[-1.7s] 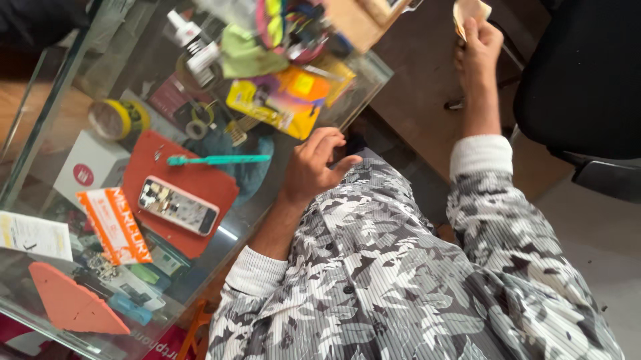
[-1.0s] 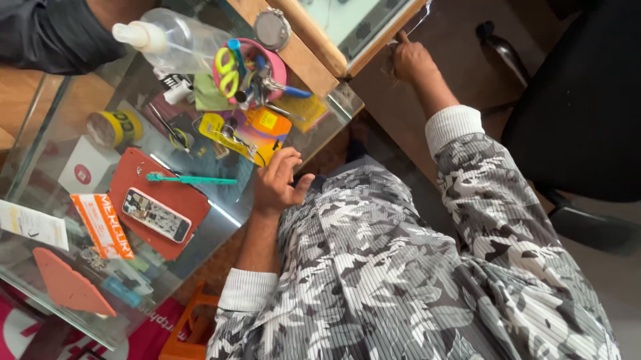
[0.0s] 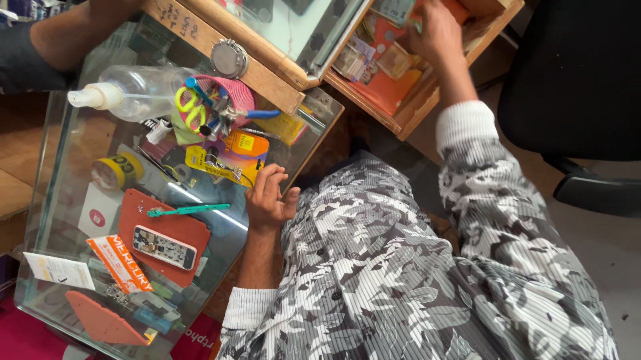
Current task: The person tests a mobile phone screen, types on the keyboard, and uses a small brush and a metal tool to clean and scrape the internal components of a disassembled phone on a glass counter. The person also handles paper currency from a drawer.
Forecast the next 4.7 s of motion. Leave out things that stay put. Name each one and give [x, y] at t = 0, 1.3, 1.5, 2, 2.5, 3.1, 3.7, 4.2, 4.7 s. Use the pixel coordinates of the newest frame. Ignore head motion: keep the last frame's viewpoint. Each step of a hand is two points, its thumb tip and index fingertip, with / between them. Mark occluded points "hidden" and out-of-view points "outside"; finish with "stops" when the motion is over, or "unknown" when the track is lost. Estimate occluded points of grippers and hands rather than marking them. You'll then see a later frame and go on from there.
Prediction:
wooden cash drawer: [416, 62] [416, 62] [416, 62] [416, 62] [416, 62] [384, 91] [323, 187] hidden hidden
clipped bundle of teal banknotes: [395, 10] [388, 37] [391, 44] [400, 40] [390, 18] hidden hidden hidden hidden
single teal 50-rupee note: hidden hidden hidden [381, 45] [391, 105] [345, 233] [280, 269] hidden hidden
disassembled phone: [164, 247] [164, 247] [164, 247] [164, 247] [164, 247] [164, 247] [164, 247] [164, 247] [270, 275]
left hand: [299, 185]/[284, 178] [390, 50]/[375, 48] [388, 53]/[382, 57] [383, 56]/[379, 66] [383, 112]/[377, 116] [328, 234]/[328, 228] [268, 309]/[255, 296] [258, 293]/[218, 293] [265, 281]/[229, 280]
right hand: [409, 28]/[420, 16] [412, 25]/[412, 14] [413, 31]/[412, 23] [421, 31]/[418, 23] [434, 0]/outside [431, 96]/[401, 82] [278, 255]/[285, 249] unknown

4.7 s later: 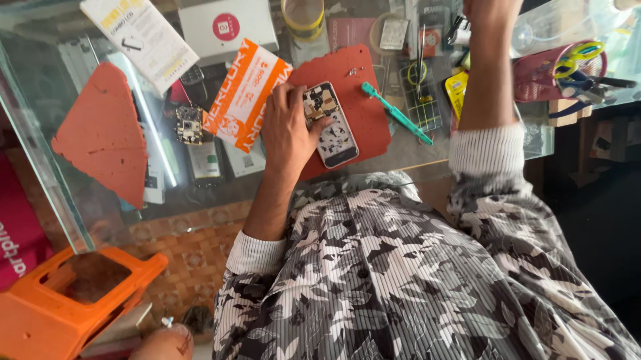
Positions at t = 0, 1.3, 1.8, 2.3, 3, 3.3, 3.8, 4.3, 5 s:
disassembled phone: [330, 124] [324, 110] [321, 114] [327, 113] [324, 110] stops
teal toothbrush: [398, 114] [398, 114] [398, 114] [398, 114] [367, 55] [320, 85] [379, 51] [364, 58] [364, 58]
thin dark metal tool: [419, 60] [419, 60] [419, 60] [419, 60] [419, 60] [419, 60] [413, 26] outside [350, 79]
left hand: [331, 122]/[303, 88] [320, 98]/[296, 72] [318, 100]/[294, 81] [321, 97]/[295, 80] [314, 90]/[297, 73] stops

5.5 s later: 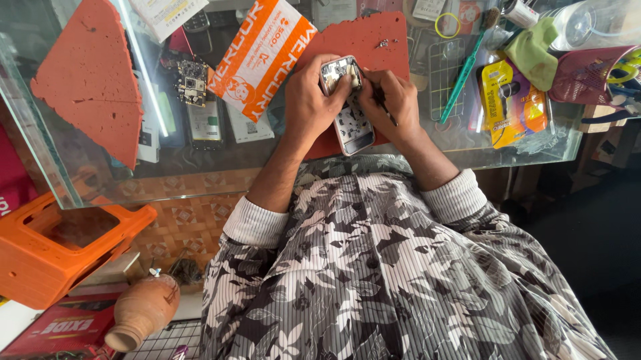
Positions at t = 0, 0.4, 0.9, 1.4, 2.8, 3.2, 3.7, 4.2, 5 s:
thin dark metal tool: [380, 99] [378, 99] [385, 101] [384, 100] [377, 105] [382, 110] [386, 112] [386, 121] [382, 127]
right hand: [365, 82]/[370, 75] [366, 82]/[370, 78] [367, 80]/[367, 73] [366, 77]/[370, 74] [362, 84]/[368, 81] [364, 84]/[368, 81] [366, 86]/[372, 86] [370, 104]/[372, 96] [367, 107]/[369, 99]

